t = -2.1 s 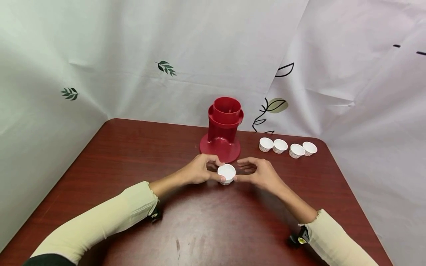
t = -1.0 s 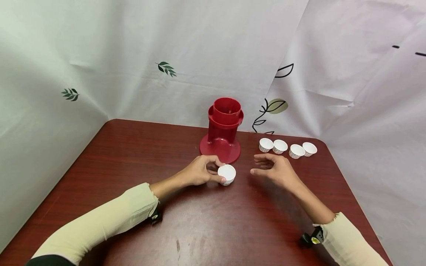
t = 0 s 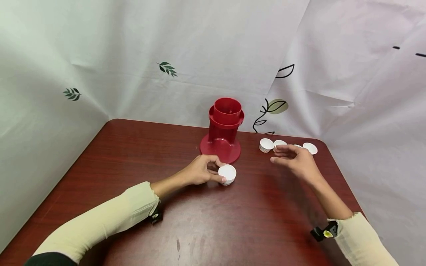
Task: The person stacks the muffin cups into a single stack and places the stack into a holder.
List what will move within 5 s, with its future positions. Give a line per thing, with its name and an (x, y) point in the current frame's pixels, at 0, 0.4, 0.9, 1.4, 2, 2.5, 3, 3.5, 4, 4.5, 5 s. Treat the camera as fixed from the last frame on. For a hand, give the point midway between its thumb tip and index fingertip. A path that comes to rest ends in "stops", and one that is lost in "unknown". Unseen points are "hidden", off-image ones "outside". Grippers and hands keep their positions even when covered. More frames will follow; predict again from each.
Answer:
right hand: (272, 154) (279, 150) (287, 147) (292, 146) (301, 146) (309, 146) (313, 145) (315, 146) stops

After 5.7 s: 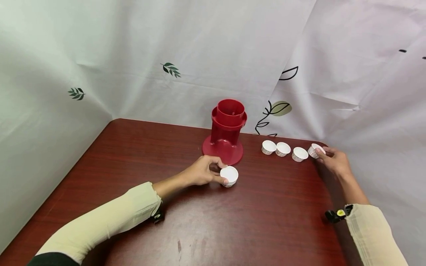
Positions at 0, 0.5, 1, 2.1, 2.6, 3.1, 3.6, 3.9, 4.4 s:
white paper muffin cup: (316, 151) (315, 147) (305, 145) (277, 150) (269, 152) (257, 155) (247, 157) (242, 160) (235, 165)
right hand: (322, 150) (319, 146) (305, 144) (277, 149) (269, 152) (257, 154) (246, 157) (240, 161) (233, 167)

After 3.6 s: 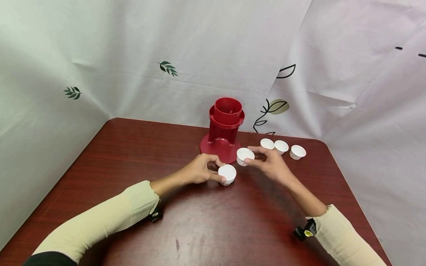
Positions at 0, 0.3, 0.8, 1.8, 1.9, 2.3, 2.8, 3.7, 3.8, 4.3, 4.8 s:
white paper muffin cup: (245, 156) (240, 159) (233, 164) (228, 172) stops
right hand: (244, 156) (238, 159) (231, 165) (226, 173) (227, 173) (226, 173) (226, 175) (227, 174) (228, 173) (236, 171) (237, 171)

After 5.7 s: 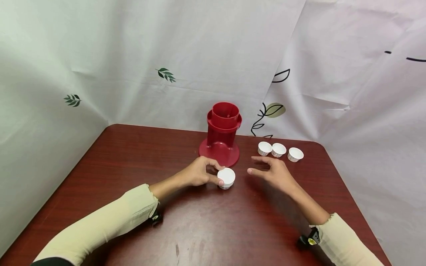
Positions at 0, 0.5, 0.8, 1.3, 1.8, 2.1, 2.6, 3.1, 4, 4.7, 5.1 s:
white paper muffin cup: (296, 154) (296, 154) (296, 154) (296, 154) (296, 154) (296, 154) (296, 154) (296, 154) (295, 154) (296, 149) (290, 148)
right hand: (248, 165) (256, 160) (261, 158) (267, 156) (276, 153) (281, 152) (290, 149) (295, 151) (295, 153) (294, 148) (289, 146)

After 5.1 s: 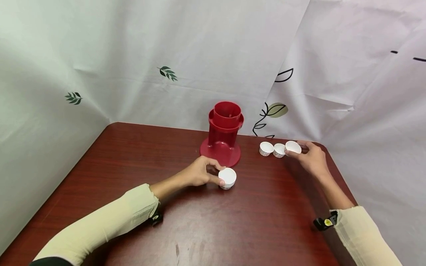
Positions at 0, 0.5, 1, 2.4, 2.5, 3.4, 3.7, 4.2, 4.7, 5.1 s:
white paper muffin cup: (293, 149) (280, 151) (265, 156) (238, 165) (236, 165) (228, 174) stops
right hand: (291, 147) (277, 150) (262, 156) (233, 165) (232, 167) (225, 175) (223, 177) stops

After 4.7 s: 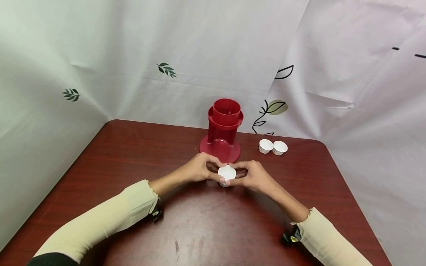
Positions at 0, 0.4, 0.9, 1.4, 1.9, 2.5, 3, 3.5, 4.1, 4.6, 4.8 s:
right hand: (223, 178) (222, 177) (225, 175) (241, 166) (253, 160) (261, 156) (267, 151) (274, 148) (279, 146) stops

